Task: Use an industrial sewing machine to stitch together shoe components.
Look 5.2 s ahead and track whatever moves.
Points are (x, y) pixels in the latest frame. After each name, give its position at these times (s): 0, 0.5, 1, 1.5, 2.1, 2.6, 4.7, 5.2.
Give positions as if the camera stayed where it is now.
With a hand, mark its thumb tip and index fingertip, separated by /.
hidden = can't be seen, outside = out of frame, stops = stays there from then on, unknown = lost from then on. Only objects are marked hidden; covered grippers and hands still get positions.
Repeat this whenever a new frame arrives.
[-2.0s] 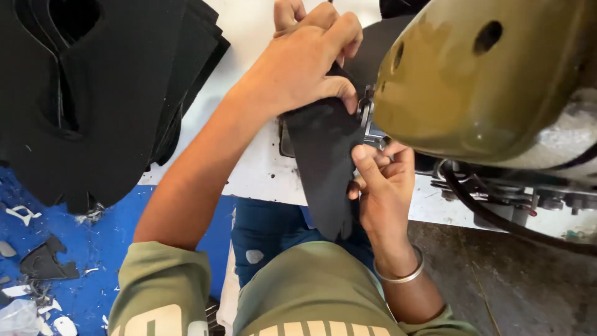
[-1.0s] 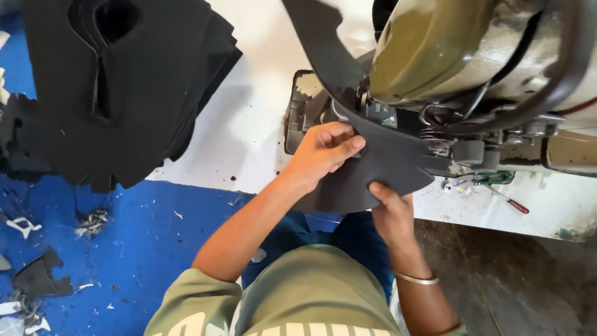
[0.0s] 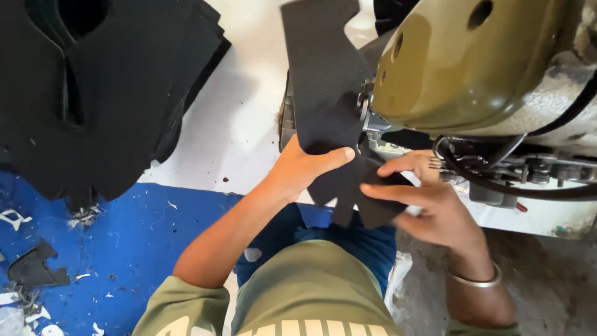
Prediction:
black shoe upper piece: (334, 126) (327, 126) (334, 106) (346, 130) (379, 153) (378, 152) (328, 117) (343, 107)
left hand: (346, 155)/(349, 143) (332, 151)/(325, 125) (338, 124)/(324, 101) (361, 79)/(358, 63) (352, 121)/(361, 130) (362, 138)/(350, 148) outside (343, 112)/(334, 94)
right hand: (398, 219)/(370, 190) (369, 181)/(342, 164) (375, 167)/(348, 149) (369, 164)/(350, 136) (385, 172)/(378, 169) (371, 140)/(359, 123) (351, 134)/(349, 140) (357, 145)/(351, 134)

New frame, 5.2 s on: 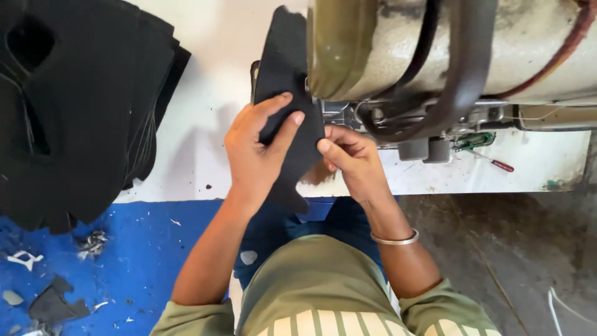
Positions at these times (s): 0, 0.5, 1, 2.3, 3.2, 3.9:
black shoe upper piece: (289, 112) (288, 117) (278, 103) (232, 108) stops
black shoe upper piece: (45, 154) (45, 154) (45, 154) (57, 82) (265, 168) (261, 194)
left hand: (298, 114)/(286, 98) (299, 88)/(289, 64) (298, 69)/(290, 45) outside (268, 213)/(257, 189) (264, 225)/(259, 219)
right hand: (323, 144)/(317, 133) (327, 128)/(322, 132) (507, 157)/(556, 167) (348, 169)/(350, 164) (309, 180)/(309, 168) (279, 223)/(275, 214)

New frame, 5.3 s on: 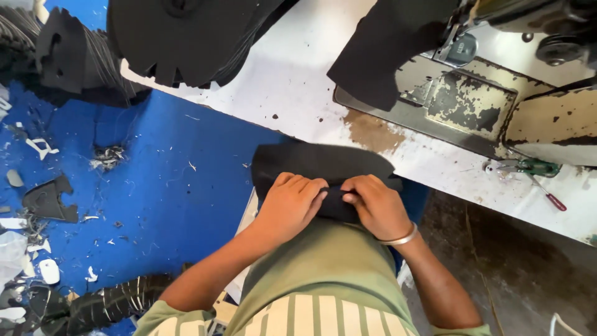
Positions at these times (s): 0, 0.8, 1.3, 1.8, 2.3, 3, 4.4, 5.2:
black shoe upper piece: (326, 177) (382, 110) (386, 80) (398, 62) (417, 81) (398, 73) (414, 29) (427, 93)
left hand: (324, 196)/(323, 188) (415, 82)/(420, 46) (421, 42)/(415, 2) (420, 5)/outside (422, 93)/(408, 102) (404, 83)/(414, 89) (430, 31)/(417, 11) (414, 70)/(421, 76)
right hand: (346, 196)/(347, 189) (416, 121)/(413, 99) (419, 96)/(436, 105) (424, 95)/(434, 100) (421, 139)/(431, 119) (448, 150)/(440, 112) (445, 99)/(412, 87) (434, 121)/(425, 117)

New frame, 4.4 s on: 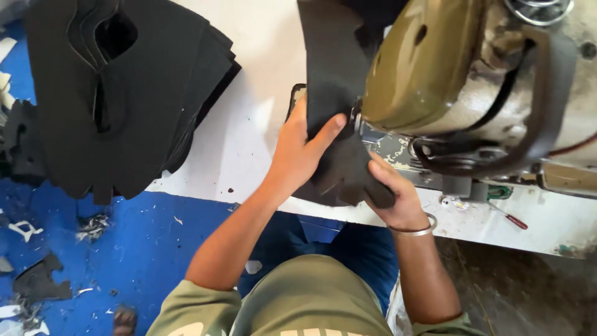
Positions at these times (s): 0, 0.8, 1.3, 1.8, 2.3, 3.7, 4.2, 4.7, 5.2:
black shoe upper piece: (334, 107) (360, 158) (374, 145) (375, 155) (349, 136) (327, 140) (328, 127) (336, 110) (338, 106)
left hand: (342, 118)/(330, 96) (342, 141)/(352, 143) (353, 137)/(370, 145) (362, 154)/(352, 157) (311, 86)/(319, 89) (409, 23)/(414, 6) outside (347, 134)/(340, 103) (348, 113)/(342, 85)
right hand: (376, 163)/(349, 149) (370, 183)/(364, 177) (388, 184)/(382, 176) (393, 146)/(368, 142) (369, 135)/(330, 131) (363, 140)/(367, 148) (358, 145)/(352, 146) (356, 151)/(349, 139) (364, 144)/(357, 146)

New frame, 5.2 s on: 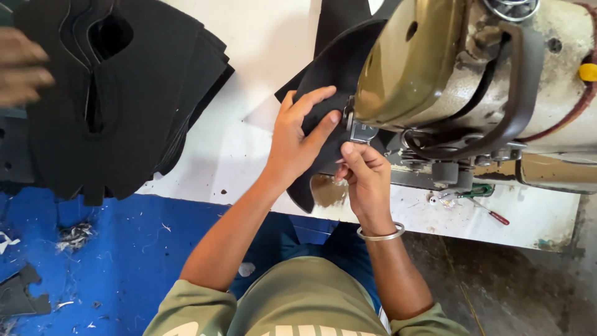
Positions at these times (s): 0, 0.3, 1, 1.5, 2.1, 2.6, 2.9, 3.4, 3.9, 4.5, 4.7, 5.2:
black shoe upper piece: (326, 112) (325, 106) (305, 85) (319, 111) stops
black shoe upper piece: hidden hidden (81, 146) (81, 146) (81, 146) (81, 146) (81, 146) (112, 113) (247, 187) (270, 193) (268, 196) (254, 218)
left hand: (336, 117)/(331, 91) (335, 108)/(331, 83) (273, 115)/(262, 95) (213, 128)/(253, 102) (283, 212)/(288, 211) (289, 219)/(290, 214) (204, 186)/(197, 179) (117, 138)/(38, 124) (292, 246)/(277, 219) (267, 208)/(238, 174) (268, 208)/(253, 189) (272, 237)/(273, 223)
right hand: (351, 149)/(344, 150) (482, 188)/(500, 181) (509, 179)/(510, 172) (331, 179)/(340, 181) (331, 190)/(335, 190) (343, 191)/(346, 191) (333, 200)/(338, 201) (331, 201)/(338, 201) (325, 206)/(333, 206) (333, 201)/(339, 203) (325, 197)/(327, 198) (296, 220)/(290, 217)

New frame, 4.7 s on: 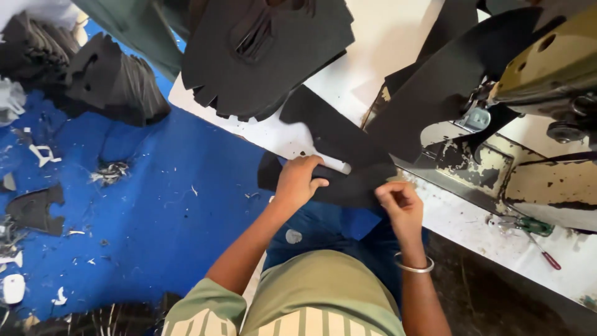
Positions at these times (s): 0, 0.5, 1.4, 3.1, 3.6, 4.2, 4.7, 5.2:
black shoe upper piece: (338, 168) (319, 184) (322, 189) (325, 209) (350, 217) (361, 226) (347, 221) (343, 219)
left hand: (327, 183)/(321, 161) (326, 209)/(331, 196) (335, 225)/(331, 214) (341, 229)/(338, 219) (354, 232)/(350, 224) (353, 239)/(354, 228) (336, 238)/(336, 226) (339, 227)/(331, 219)
right hand: (385, 188)/(386, 189) (351, 202)/(346, 197) (359, 199)/(361, 199) unknown

